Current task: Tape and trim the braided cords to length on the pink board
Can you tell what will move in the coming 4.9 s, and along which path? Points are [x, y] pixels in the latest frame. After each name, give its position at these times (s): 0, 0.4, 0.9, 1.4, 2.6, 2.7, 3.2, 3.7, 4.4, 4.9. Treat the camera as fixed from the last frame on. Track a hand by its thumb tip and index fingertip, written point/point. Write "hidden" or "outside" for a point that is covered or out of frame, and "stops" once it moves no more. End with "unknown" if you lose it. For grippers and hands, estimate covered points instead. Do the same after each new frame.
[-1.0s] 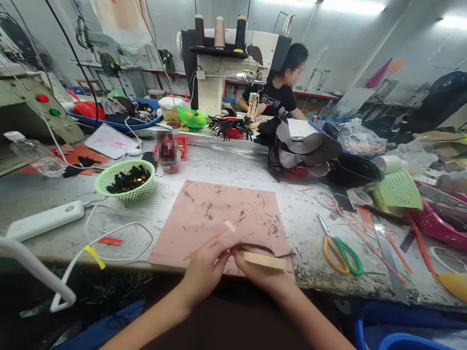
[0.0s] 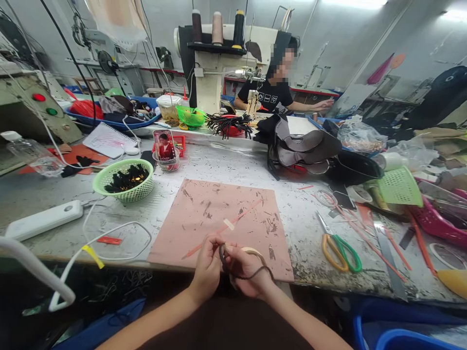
roll of masking tape: [248, 264] [284, 240] [284, 215] [287, 218] stops
scissors with green and yellow handles: [334, 243] [334, 243] [334, 243] [337, 237] [249, 235] [247, 237] [249, 236] [242, 237] [250, 250] [244, 282]
dark braided cord piece: [248, 276] [256, 250] [252, 231] [254, 231] [261, 231] [262, 232] [257, 221] [245, 214] [236, 202] [236, 207]
left hand: [226, 244]/[222, 245] [222, 236]/[216, 235] [222, 236]/[219, 235] [225, 241]/[219, 240] [231, 247]/[216, 246] [232, 247]/[215, 247] [232, 250]/[218, 250] [229, 254]/[213, 252] [223, 247]/[218, 251] [220, 248]/[215, 254]
right hand: [226, 247]/[229, 250] [259, 230]/[254, 221] [290, 216]/[292, 219] [327, 248]/[338, 232] [233, 243]/[236, 221] [230, 245]/[235, 223] [232, 248]/[235, 222] [227, 250]/[230, 223] [240, 255]/[239, 231] [245, 299]/[237, 284]

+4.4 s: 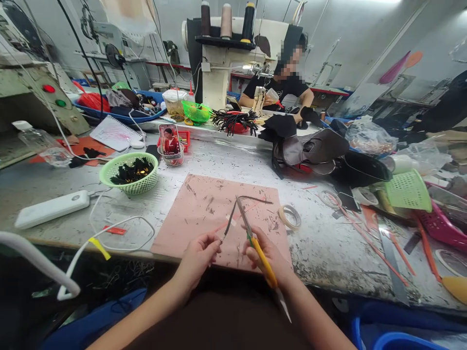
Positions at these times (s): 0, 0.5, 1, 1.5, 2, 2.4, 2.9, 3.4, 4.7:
scissors with green and yellow handles: [254, 243] [248, 275] [244, 275] [213, 253] [212, 204] [201, 213] [237, 234] [295, 242] hidden
dark braided cord piece: [240, 197] [241, 202] [240, 203] [223, 201] [213, 199] [217, 184] stops
left hand: [225, 241]/[220, 245] [223, 242]/[217, 248] [219, 242]/[216, 245] [190, 228]/[189, 231] [175, 228]/[174, 231] [195, 236]/[192, 237] [226, 252]/[221, 252] [229, 247]/[223, 248] [187, 251]/[186, 253]
right hand: [242, 250]/[241, 227] [246, 292]/[238, 278] [239, 290]/[232, 276] [209, 263]/[207, 255] [219, 206]/[215, 197] [203, 222]/[198, 205] [230, 246]/[233, 225] [308, 255]/[296, 233] [267, 195]/[264, 196]

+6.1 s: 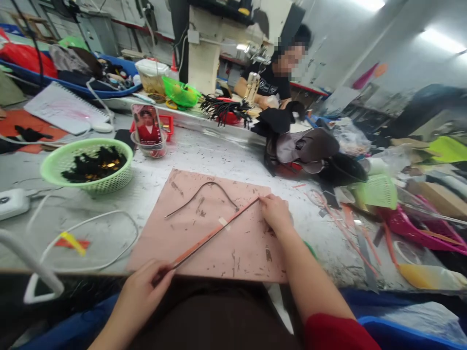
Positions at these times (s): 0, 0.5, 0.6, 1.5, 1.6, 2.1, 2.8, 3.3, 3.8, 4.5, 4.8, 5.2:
roll of masking tape: hidden hidden hidden [291, 209] [291, 213] [271, 269] [299, 286] [284, 277] [285, 278] [283, 276] [288, 283] [290, 281]
dark braided cord piece: [218, 232] [224, 231] [224, 231] [236, 216] [242, 211] [253, 223] [249, 222] [258, 227] [252, 220] [271, 237] [275, 256] [278, 258]
left hand: [174, 271]/[173, 273] [173, 273]/[177, 276] [174, 273]/[177, 276] [207, 239]/[199, 244] [220, 233]/[212, 237] [232, 244]/[233, 242] [228, 245]/[230, 239] [240, 253]/[234, 262] [240, 257]/[234, 264] [243, 260]/[233, 266] [245, 265]/[238, 268] [248, 263]/[237, 271]
right hand: [267, 204]/[259, 198] [267, 207]/[260, 201] [268, 207]/[260, 201] [280, 217]/[279, 221] [277, 220]/[274, 219] [244, 256]/[249, 251] [251, 259]/[253, 263] [239, 258]/[244, 258] [241, 257]/[245, 259] [241, 258]/[239, 256] [240, 260]/[238, 255] [243, 260]/[245, 262]

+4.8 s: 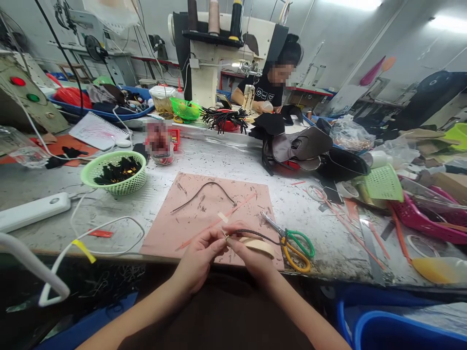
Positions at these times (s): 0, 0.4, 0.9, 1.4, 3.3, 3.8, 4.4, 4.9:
roll of masking tape: [258, 248] [259, 246] [259, 244] [260, 245] hidden [311, 223] stops
scissors with green and yellow handles: [289, 242] [289, 242] [289, 242] [289, 242] [289, 242] [283, 239] [238, 281] [224, 274]
dark braided cord piece: [255, 233] [257, 235] [249, 218] [248, 221] [235, 210] [233, 208] [234, 212] [229, 208]
left hand: [228, 239]/[225, 243] [230, 237]/[224, 246] [231, 238]/[223, 245] [233, 243]/[225, 255] [217, 238]/[213, 237] [216, 241]/[210, 235] [217, 250]/[202, 247] [206, 242]/[192, 244]
right hand: [227, 237]/[226, 234] [229, 237]/[231, 240] [232, 240]/[231, 239] [232, 244]/[234, 242] unknown

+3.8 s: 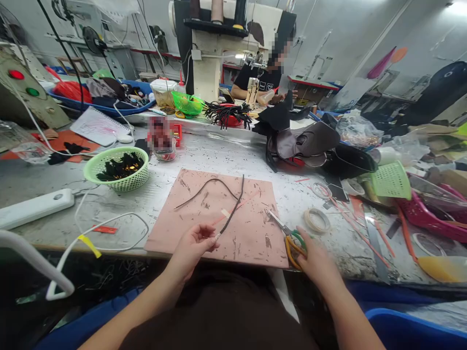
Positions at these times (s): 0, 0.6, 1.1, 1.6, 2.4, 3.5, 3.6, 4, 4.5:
scissors with green and yellow handles: [290, 238] [249, 283] [234, 275] [182, 244] [221, 229] [263, 182] [262, 182] [263, 182] [261, 186]
dark braided cord piece: [236, 205] [239, 210] [233, 205] [206, 199] [209, 194] stops
left hand: [220, 239]/[214, 232] [222, 248]/[207, 245] [210, 240]/[196, 242] [168, 221]/[155, 226] [215, 249]/[204, 247] [182, 252]/[180, 258] unknown
right hand: [302, 255]/[293, 231] [247, 296]/[235, 276] [234, 286]/[224, 273] [185, 248]/[183, 252] [211, 249]/[212, 223] [263, 190]/[262, 176] [263, 190]/[262, 176] [263, 190]/[262, 179] [263, 194]/[264, 184]

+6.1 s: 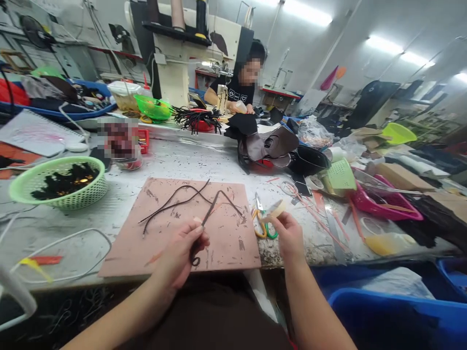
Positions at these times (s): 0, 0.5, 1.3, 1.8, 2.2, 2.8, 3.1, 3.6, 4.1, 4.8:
roll of masking tape: [274, 211] [237, 237] [255, 263] [238, 256] [237, 260] [238, 263] [238, 259] [242, 260] [245, 258] [244, 263]
long dark braided cord: [219, 193] [216, 203] [215, 210] [213, 212] [213, 213] [207, 216] [216, 221] [236, 250] [239, 254] [237, 271]
left hand: [205, 227]/[201, 232] [206, 238]/[205, 237] [204, 245]/[198, 251] [203, 246]/[199, 250] [203, 248]/[199, 251] [202, 251]/[196, 255] [204, 256]/[190, 259] [205, 255]/[203, 263] [210, 260]/[204, 275] [204, 260]/[204, 261]
right hand: [268, 217]/[266, 216] [219, 244]/[224, 233] [220, 248]/[220, 251] [206, 248]/[213, 237] [206, 248]/[213, 240] [204, 250]/[202, 244] [203, 257]/[201, 253] [206, 254]/[208, 256] [209, 258]/[207, 261] [210, 256]/[210, 267]

